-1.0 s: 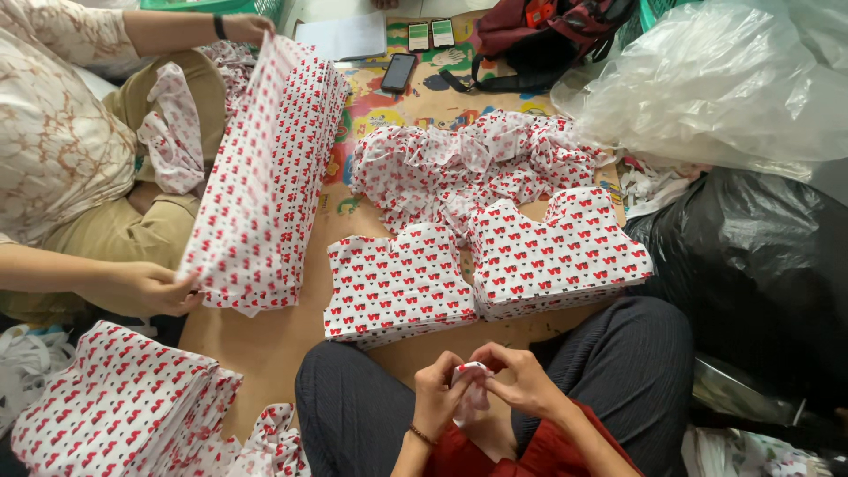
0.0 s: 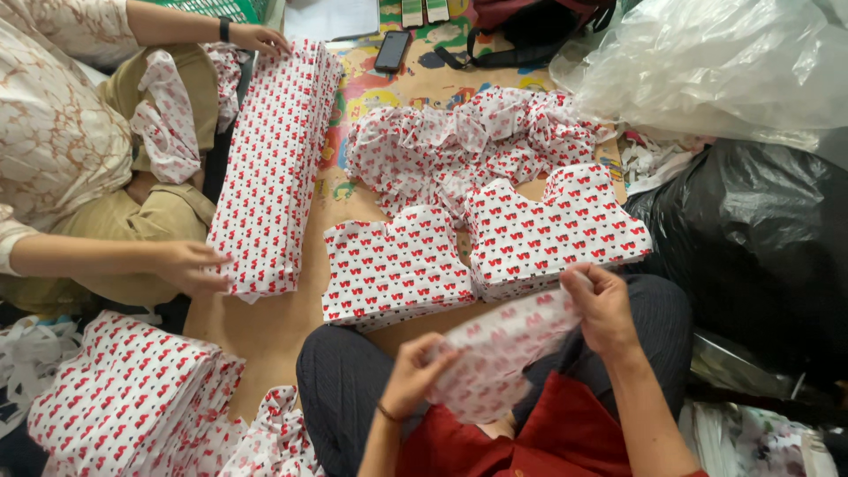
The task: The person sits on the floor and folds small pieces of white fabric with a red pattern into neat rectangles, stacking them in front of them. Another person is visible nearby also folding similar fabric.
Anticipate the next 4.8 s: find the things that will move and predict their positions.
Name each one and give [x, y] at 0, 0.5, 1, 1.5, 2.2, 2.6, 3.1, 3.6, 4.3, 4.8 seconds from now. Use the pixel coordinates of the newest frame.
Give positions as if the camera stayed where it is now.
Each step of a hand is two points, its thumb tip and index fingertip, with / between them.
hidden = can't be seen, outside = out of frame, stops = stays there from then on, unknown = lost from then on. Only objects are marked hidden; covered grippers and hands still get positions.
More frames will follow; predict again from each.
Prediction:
white fabric piece with red pattern: [501, 352] [438, 293] [378, 235] [393, 267] stops
white fabric piece with red pattern: hidden hidden hidden hidden hidden [454, 163] [473, 151] [476, 359] [432, 339] [441, 370]
left hand: [457, 356]/[453, 357] [344, 311]/[342, 306] [297, 269]/[300, 258] [334, 317]/[334, 316] [404, 288]/[393, 262] [406, 285]/[393, 258] [413, 295]/[397, 268] [467, 373]/[474, 376] [448, 370]/[447, 352] [398, 350]/[433, 315]
right hand: [568, 274]/[569, 283] [522, 262]/[522, 251] [463, 228]/[457, 227] [466, 302]/[455, 289] [447, 177]/[449, 166] [450, 177]/[448, 174] [498, 189]/[492, 188] [502, 334]/[498, 337] [428, 384]/[430, 387] [514, 349]/[482, 358]

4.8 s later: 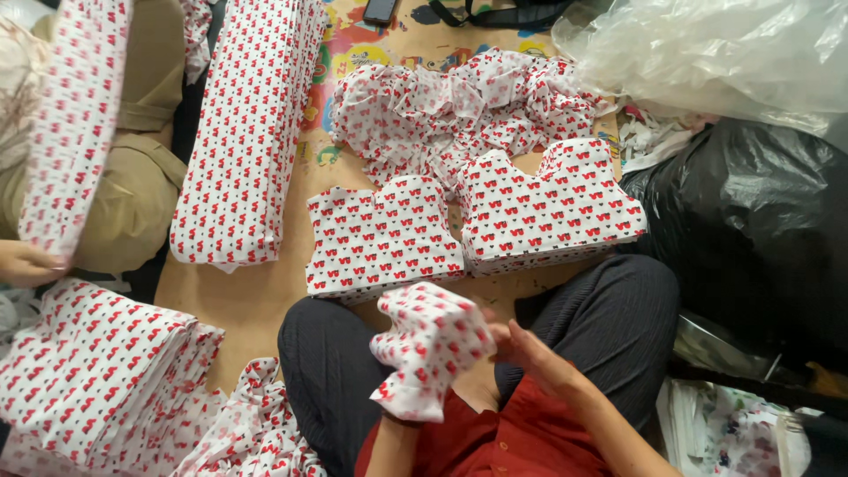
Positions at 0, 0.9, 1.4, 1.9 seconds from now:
white fabric piece with red pattern: [429, 344] [435, 284] [426, 338] [378, 223]
left hand: [386, 324]/[423, 289] [375, 303]/[372, 288] [356, 358]/[353, 355] [299, 235]/[289, 229]
right hand: [505, 325]/[471, 332] [483, 263]/[473, 252] [490, 306]/[487, 304] [456, 203]/[460, 185]

